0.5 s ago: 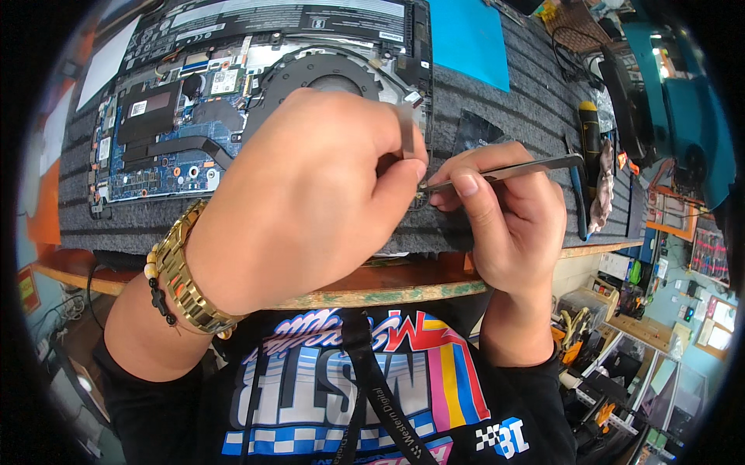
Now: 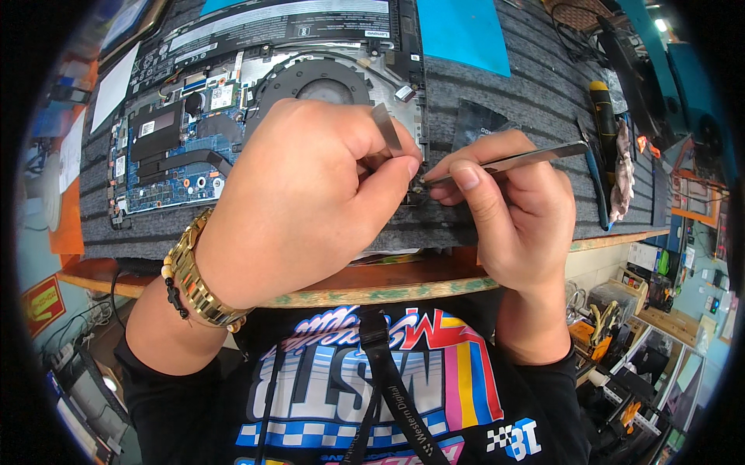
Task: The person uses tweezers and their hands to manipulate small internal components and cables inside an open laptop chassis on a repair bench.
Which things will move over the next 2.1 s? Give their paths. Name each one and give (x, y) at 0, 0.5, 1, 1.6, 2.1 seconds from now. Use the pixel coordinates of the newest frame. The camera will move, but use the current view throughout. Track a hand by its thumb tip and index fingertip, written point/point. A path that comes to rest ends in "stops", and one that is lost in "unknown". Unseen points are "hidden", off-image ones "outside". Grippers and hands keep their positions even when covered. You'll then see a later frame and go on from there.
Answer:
long metal tweezers: (508, 164) (474, 176) (454, 182) stops
thin flat metal pry tool: (388, 130) (360, 145) (347, 153) (344, 148) (356, 162)
left hand: (402, 163)/(400, 161) (363, 180)/(365, 175) (348, 186)/(343, 184) (345, 180)/(346, 177) (345, 187)/(343, 184)
right hand: (459, 165)/(455, 170) (418, 175)/(415, 184) (402, 179)/(398, 188) (401, 184)/(394, 191) (403, 184)/(401, 189)

